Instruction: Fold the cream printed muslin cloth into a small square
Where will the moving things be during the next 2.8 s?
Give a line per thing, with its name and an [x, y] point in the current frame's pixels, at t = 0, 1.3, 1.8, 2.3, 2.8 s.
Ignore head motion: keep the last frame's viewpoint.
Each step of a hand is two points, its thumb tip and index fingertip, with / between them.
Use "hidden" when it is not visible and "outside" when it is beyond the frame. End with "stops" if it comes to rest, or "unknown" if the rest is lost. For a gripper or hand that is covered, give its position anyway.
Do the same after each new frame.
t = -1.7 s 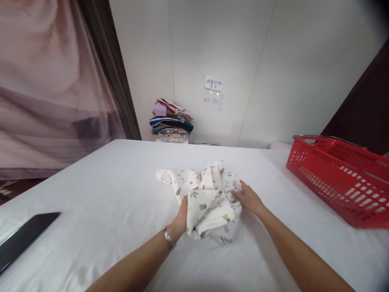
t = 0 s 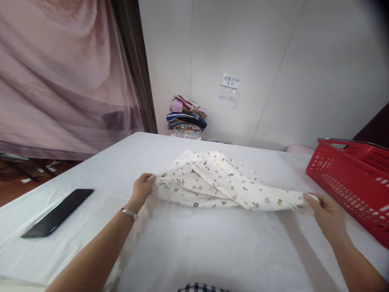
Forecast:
cream printed muslin cloth: [219, 185] [221, 198] [214, 190] [214, 196] [217, 191]
left hand: [154, 179]/[154, 179] [196, 202]/[189, 205] [252, 223]/[251, 219] [237, 189]/[236, 189] [244, 237]/[242, 236]
right hand: [304, 197]/[305, 198] [269, 261]/[266, 262] [263, 274]/[251, 262] [259, 234]/[257, 237] [257, 233]/[259, 242]

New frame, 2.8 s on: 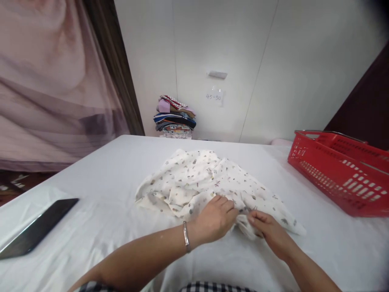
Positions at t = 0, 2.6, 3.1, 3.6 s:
cream printed muslin cloth: [210, 185] [205, 199] [216, 208] [210, 166]
left hand: [237, 222]/[235, 222] [169, 187]/[173, 193] [219, 173]/[212, 166] [161, 110]/[164, 113]
right hand: [248, 217]/[251, 226] [189, 221]/[177, 214] [188, 267]/[162, 259] [235, 177]/[233, 178]

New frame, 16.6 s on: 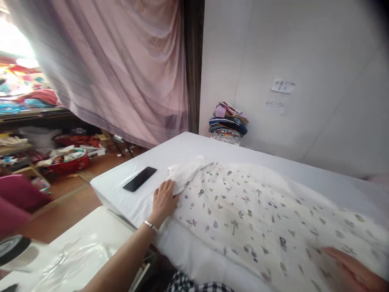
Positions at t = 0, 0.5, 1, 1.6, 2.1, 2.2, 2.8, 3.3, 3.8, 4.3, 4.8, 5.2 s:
cream printed muslin cloth: [267, 221] [251, 213] [246, 214] [240, 216] [239, 213] [238, 215] [239, 216] [246, 221] [232, 218] [225, 202] [226, 190] [228, 185]
left hand: [174, 193]/[175, 182] [140, 176]/[145, 179] unknown

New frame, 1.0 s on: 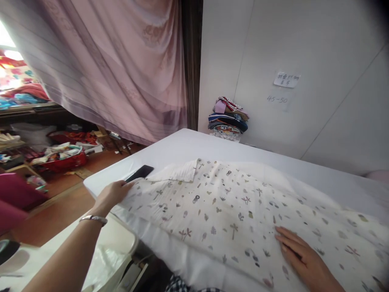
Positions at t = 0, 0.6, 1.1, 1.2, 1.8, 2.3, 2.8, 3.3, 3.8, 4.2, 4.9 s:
cream printed muslin cloth: [247, 215] [241, 216] [240, 215] [239, 216] [240, 217] [247, 223] [233, 219] [225, 202] [227, 189] [228, 184] [242, 194]
right hand: [284, 247]/[275, 237] [262, 187]/[262, 180] [292, 232]/[286, 227] [296, 242]/[290, 233] [291, 236]/[288, 229] [293, 231]/[289, 227] [265, 179]/[257, 171] [269, 159]/[268, 159] [253, 157]/[255, 151] [252, 176]/[251, 174] [259, 209]/[252, 200]

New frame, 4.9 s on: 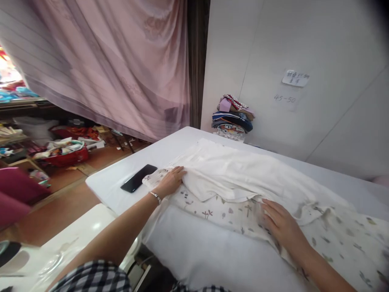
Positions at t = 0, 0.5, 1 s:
cream printed muslin cloth: [249, 199] [240, 190] [232, 178]
left hand: [179, 179]/[187, 173] [184, 153]/[184, 155] [197, 140]/[194, 140]
right hand: [267, 215]/[260, 205] [264, 182]/[262, 185] unknown

